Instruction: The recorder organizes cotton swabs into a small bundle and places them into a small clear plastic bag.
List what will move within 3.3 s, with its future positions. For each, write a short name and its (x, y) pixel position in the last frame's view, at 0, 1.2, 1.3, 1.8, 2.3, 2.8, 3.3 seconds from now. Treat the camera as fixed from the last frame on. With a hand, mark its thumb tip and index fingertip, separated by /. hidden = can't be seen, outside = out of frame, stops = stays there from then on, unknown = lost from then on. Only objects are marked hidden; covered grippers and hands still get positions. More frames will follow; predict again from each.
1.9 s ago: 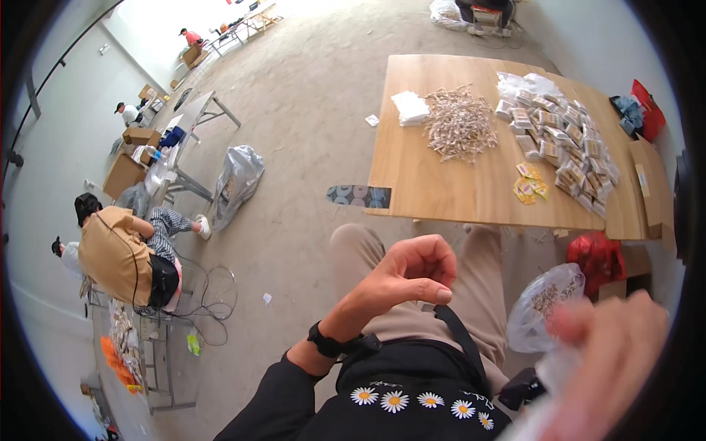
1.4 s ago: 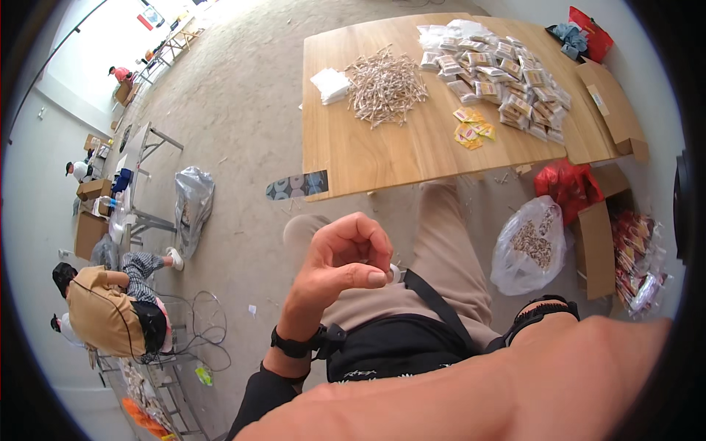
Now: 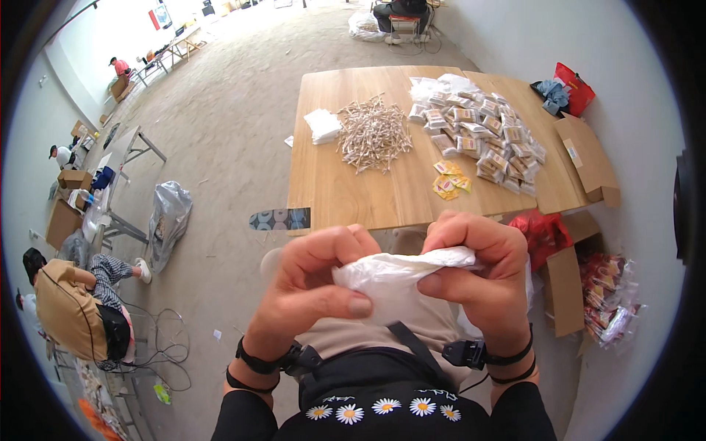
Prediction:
white tissue: (399, 276) hidden hidden hidden (447, 325) (416, 298) (355, 245)

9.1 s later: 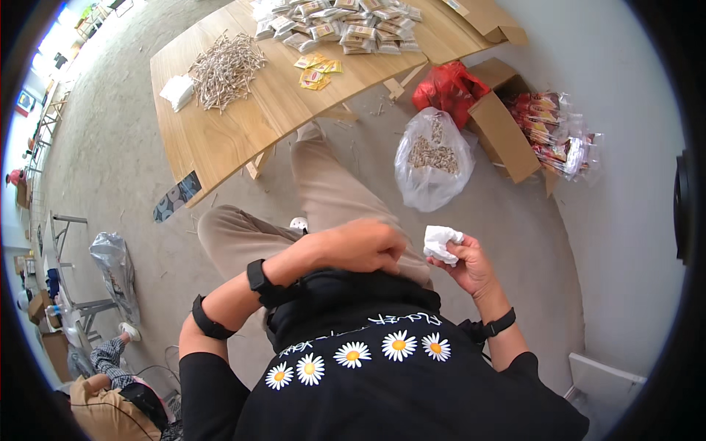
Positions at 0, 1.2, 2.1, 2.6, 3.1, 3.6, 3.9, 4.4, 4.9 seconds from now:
left hand: (394, 270)/(394, 261) (410, 267)/(418, 261) (231, 127)/(234, 124) (235, 138)/(236, 138) (223, 92)/(220, 96) (161, 81)/(163, 86) (154, 72)/(153, 78) (177, 22)/(178, 32) (105, 70)/(108, 73)
right hand: (448, 243)/(438, 233) (409, 239)/(416, 235) (183, 275)/(183, 256) (191, 275)/(192, 269) (206, 295)/(201, 280) (212, 284)/(203, 272) (217, 242)/(213, 238) (225, 247)/(213, 250) (209, 265)/(195, 265)

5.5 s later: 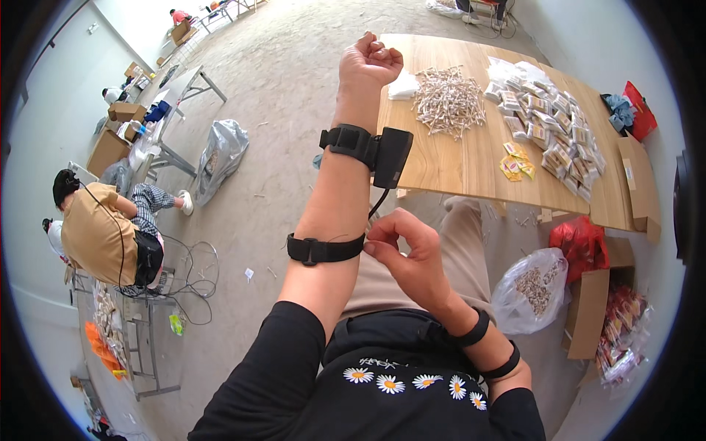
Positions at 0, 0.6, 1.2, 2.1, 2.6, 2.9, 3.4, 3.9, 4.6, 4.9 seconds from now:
left hand: (368, 34)/(370, 41) (365, 40)/(365, 47) (408, 32)/(405, 43) (463, 38)/(462, 51) (465, 43)/(464, 53) (441, 47)/(437, 54) (400, 91)/(396, 93) (411, 134)/(410, 130) (518, 278)/(522, 270) (533, 295)/(533, 288)
right hand: (373, 248)/(370, 237) (370, 268)/(380, 257) (371, 251)/(362, 242) (395, 258)/(376, 234) (390, 259)/(373, 235) (353, 273)/(339, 260) (380, 227)/(387, 227) (331, 251)/(343, 249) (518, 163)/(516, 168) (517, 164)/(520, 166)

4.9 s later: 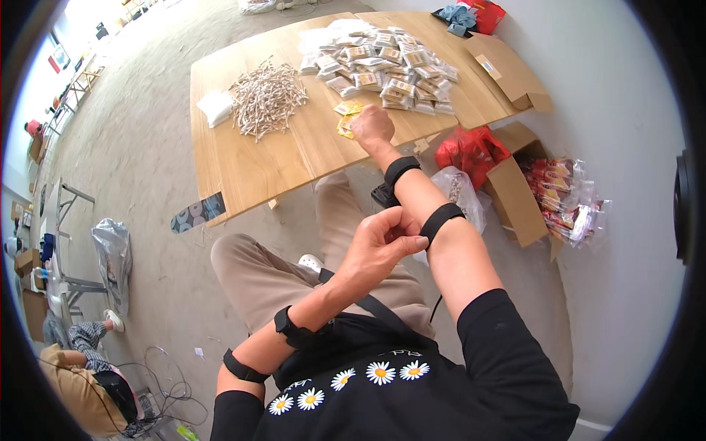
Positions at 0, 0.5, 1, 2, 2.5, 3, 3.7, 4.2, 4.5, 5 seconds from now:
left hand: (424, 242)/(421, 234) (422, 231)/(420, 226) (453, 250)/(447, 242) (424, 277)/(432, 261) (420, 256)/(424, 237) (405, 269)/(408, 253) (425, 254)/(429, 237) (434, 266)/(426, 259) (436, 262)/(432, 256) (460, 249)/(464, 238)
right hand: (357, 120)/(362, 119) (342, 132)/(342, 134) (343, 135)/(346, 135) (374, 107)/(374, 113) (340, 126)/(346, 129) (384, 96)/(384, 99) (423, 79)/(415, 77) (406, 90)/(403, 94) (366, 101)/(372, 107) (353, 133)/(353, 137)

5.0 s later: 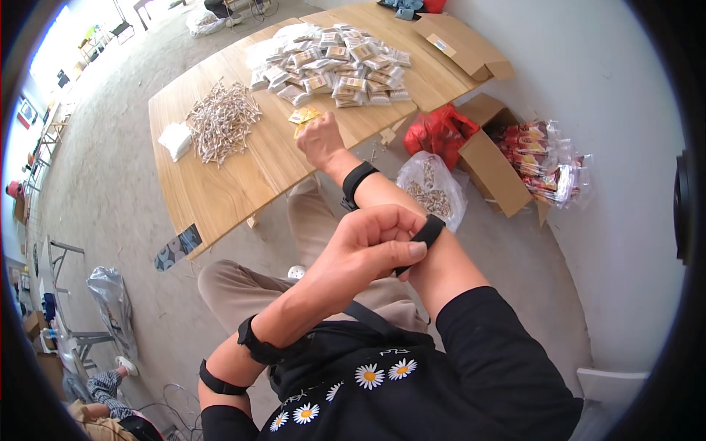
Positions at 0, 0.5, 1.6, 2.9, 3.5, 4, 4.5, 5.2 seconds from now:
left hand: (422, 247)/(426, 232) (424, 290)/(425, 267) (364, 253)/(380, 258) (360, 269)/(379, 264) (370, 281)/(382, 273) (394, 273)/(391, 266) (397, 274)/(396, 269) (401, 275)/(401, 270)
right hand: (308, 141)/(310, 144) (332, 87)/(336, 96) (208, 94)/(209, 101) (188, 101)/(186, 110) (275, 107)/(283, 112) (288, 126)/(290, 131) (307, 115)/(308, 121) (327, 106)/(328, 111)

